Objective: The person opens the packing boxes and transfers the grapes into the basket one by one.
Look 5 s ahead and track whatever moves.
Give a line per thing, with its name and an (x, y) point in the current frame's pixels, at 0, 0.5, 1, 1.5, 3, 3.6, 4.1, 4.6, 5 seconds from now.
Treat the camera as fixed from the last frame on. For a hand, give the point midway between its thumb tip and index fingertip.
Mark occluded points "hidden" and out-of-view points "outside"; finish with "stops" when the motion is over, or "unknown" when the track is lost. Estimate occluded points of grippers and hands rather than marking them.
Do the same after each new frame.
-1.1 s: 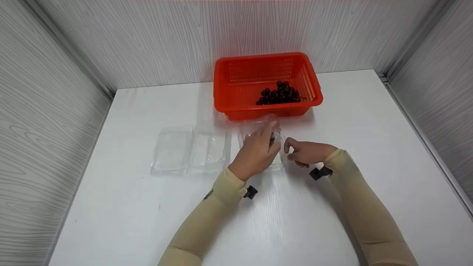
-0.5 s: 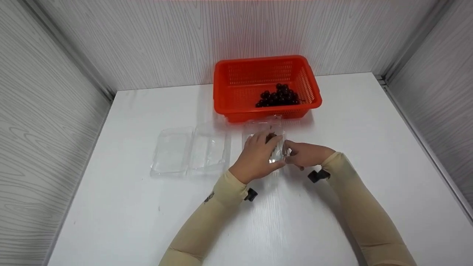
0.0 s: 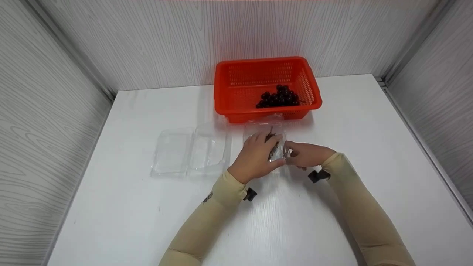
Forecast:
left hand: (280, 145) (277, 136) (253, 133) (237, 137) (256, 144) (254, 153) (253, 154) (252, 160) (252, 161)
right hand: (277, 153) (285, 158) (290, 156) (292, 155) (291, 133) (277, 144) (271, 147) (269, 153) (268, 156)

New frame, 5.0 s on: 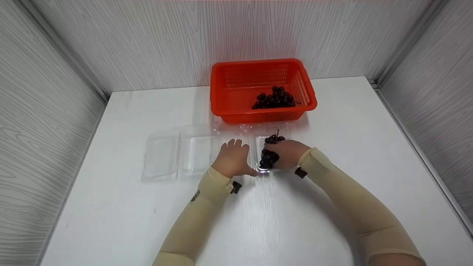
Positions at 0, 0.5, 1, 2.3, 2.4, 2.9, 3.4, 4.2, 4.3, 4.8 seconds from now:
bunch of dark grapes: (271, 151) (270, 153) (271, 153) (271, 143) (272, 142) (274, 138) (277, 131) (274, 114) (273, 108) (270, 97)
right hand: (264, 156) (264, 156) (270, 151) (270, 138) (270, 137) (273, 134) (277, 128) (275, 106) (276, 102) (270, 94)

